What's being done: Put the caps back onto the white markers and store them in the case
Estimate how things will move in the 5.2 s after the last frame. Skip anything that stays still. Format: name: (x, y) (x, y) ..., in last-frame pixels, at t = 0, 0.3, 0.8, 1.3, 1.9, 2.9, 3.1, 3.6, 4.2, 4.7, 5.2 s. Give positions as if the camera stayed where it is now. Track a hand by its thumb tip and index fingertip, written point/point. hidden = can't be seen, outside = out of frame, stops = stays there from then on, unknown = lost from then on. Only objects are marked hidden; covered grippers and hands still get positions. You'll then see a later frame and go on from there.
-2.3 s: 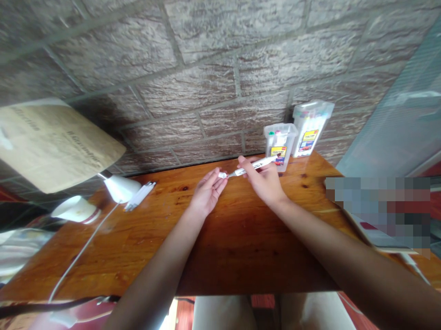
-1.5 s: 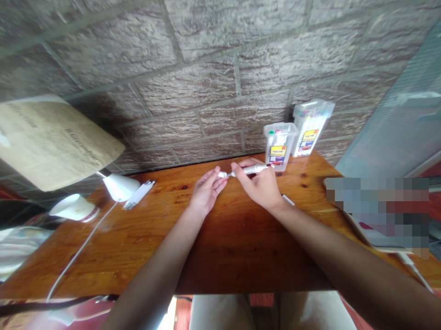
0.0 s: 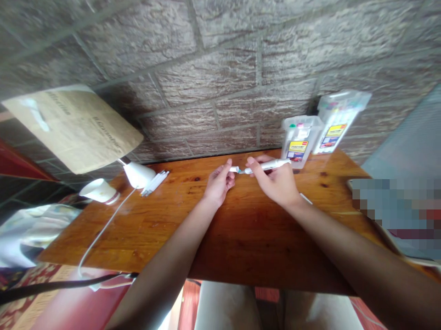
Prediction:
white marker: (267, 166) (266, 165) (259, 168) (262, 167) (261, 168) (264, 169) (261, 170) (268, 165) (265, 172) (262, 174) (268, 168)
white cap with dark end: (234, 170) (236, 172) (236, 173) (233, 173) (236, 173) (236, 178) (237, 177) (235, 176) (234, 177) (234, 179) (228, 178)
left hand: (234, 160)/(232, 171) (238, 163)/(233, 172) (239, 170)/(239, 173) (233, 170)/(238, 170) (234, 171)/(236, 172) (238, 162)/(236, 177) (239, 163)/(236, 179) (235, 160)/(234, 176) (233, 160)/(233, 176) (235, 162)/(233, 181) (225, 157)/(225, 179)
right hand: (249, 161)/(247, 169) (249, 161)/(248, 168) (243, 165)/(245, 176) (248, 160)/(252, 180) (243, 166)/(244, 176) (245, 166)/(255, 181) (243, 168)/(250, 181) (252, 161)/(257, 174) (243, 169)/(249, 181) (242, 173)/(244, 182) (252, 163)/(258, 176)

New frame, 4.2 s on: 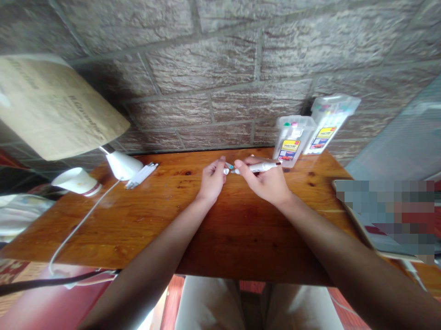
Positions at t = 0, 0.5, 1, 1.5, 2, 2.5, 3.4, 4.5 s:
white marker: (258, 168) (255, 169) (261, 163) (255, 173) (253, 174) (251, 176) (252, 163) (245, 170)
left hand: (227, 154)/(225, 170) (228, 156)/(225, 175) (218, 151)/(216, 173) stops
right hand: (236, 163)/(241, 176) (235, 168)/(237, 177) (245, 158)/(250, 171) (232, 170)/(234, 177) (232, 172)/(231, 175) (230, 174)/(230, 178) (239, 163)/(245, 169) (233, 172)/(246, 181)

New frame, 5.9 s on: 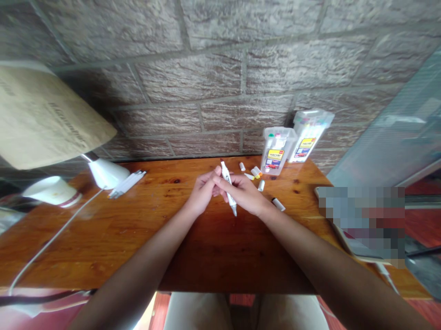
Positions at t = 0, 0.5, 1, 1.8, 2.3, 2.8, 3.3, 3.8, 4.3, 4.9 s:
white marker: (229, 187) (229, 189) (221, 186) (223, 190) (222, 187) (220, 187) (213, 179) (218, 177) (214, 180) (218, 182)
left hand: (220, 169)/(229, 184) (226, 173)/(231, 182) (222, 168)/(225, 177) (226, 175)/(232, 180) (224, 171)/(229, 179) (222, 167)/(226, 180) (213, 160)/(218, 173) (213, 160)/(217, 174) (215, 161)/(220, 173) (218, 164)/(224, 175)
right hand: (214, 181)/(225, 198) (211, 187)/(224, 202) (208, 190)/(217, 205) (210, 189)/(219, 209) (213, 185)/(219, 205) (245, 163)/(246, 169) (255, 171)/(259, 173) (235, 196)/(232, 191) (233, 197)/(231, 195) (233, 190)/(234, 192)

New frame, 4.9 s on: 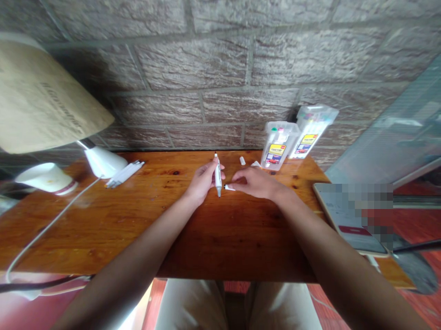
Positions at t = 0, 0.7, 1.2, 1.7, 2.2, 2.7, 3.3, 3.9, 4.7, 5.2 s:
white marker: (218, 174) (213, 172) (216, 174) (207, 169) (209, 170) (210, 171) (210, 172) (215, 175) stops
white cap with turquoise end: hidden (249, 168) (246, 169) (247, 170) (247, 170) (247, 170) (245, 170) (243, 161) (250, 154) (241, 162)
white cap with yellow end: hidden (245, 172) (233, 182) stops
left hand: (220, 156)/(224, 168) (213, 153)/(219, 166) (217, 154)/(222, 167) (208, 149)/(213, 162) (210, 150)/(215, 164) (211, 152)/(216, 165) (215, 153)/(217, 166) (226, 160)/(220, 171) (224, 160)/(222, 171) (224, 159)/(223, 170)
right hand: (233, 184)/(233, 185) (250, 165)/(250, 169) (250, 171)/(245, 171) (252, 164)/(248, 165) (254, 146)/(250, 155) (248, 161)/(247, 162) (246, 171)/(245, 169) (244, 167)/(242, 158) (243, 158)/(247, 155) (242, 167)/(242, 161)

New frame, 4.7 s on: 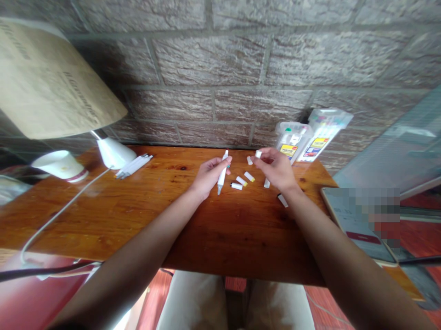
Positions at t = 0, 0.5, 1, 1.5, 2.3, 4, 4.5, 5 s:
white cap with turquoise end: (258, 154) (249, 162) (251, 170) stops
right hand: (251, 158)/(255, 155) (249, 167)/(250, 161) (253, 173)/(251, 171) (253, 173)/(251, 172) (255, 166)/(253, 167) (266, 146)/(261, 170) (261, 148)/(256, 173) (259, 150)/(260, 173)

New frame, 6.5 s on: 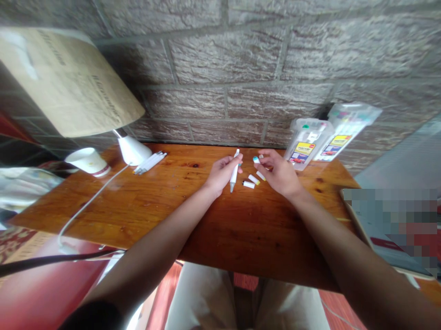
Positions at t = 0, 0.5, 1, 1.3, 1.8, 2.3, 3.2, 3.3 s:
white cap with teal end: (239, 164) (239, 164) (239, 164) (239, 164) (239, 164) (237, 164) (255, 157) (257, 155)
white cap with turquoise end: (256, 159) (258, 162) (254, 167) (254, 167) hidden hidden (255, 169) (255, 169)
left hand: (245, 153)/(243, 165) (245, 153)/(243, 165) (245, 153)/(243, 165) (244, 153)/(243, 164) (238, 148)/(237, 160) stops
right hand: (256, 164)/(257, 155) (257, 165)/(258, 161) (255, 169)/(252, 166) (251, 168)/(249, 160) (238, 171)/(236, 169) (235, 173)/(232, 168) (256, 157)/(257, 153) (259, 154)/(260, 151)

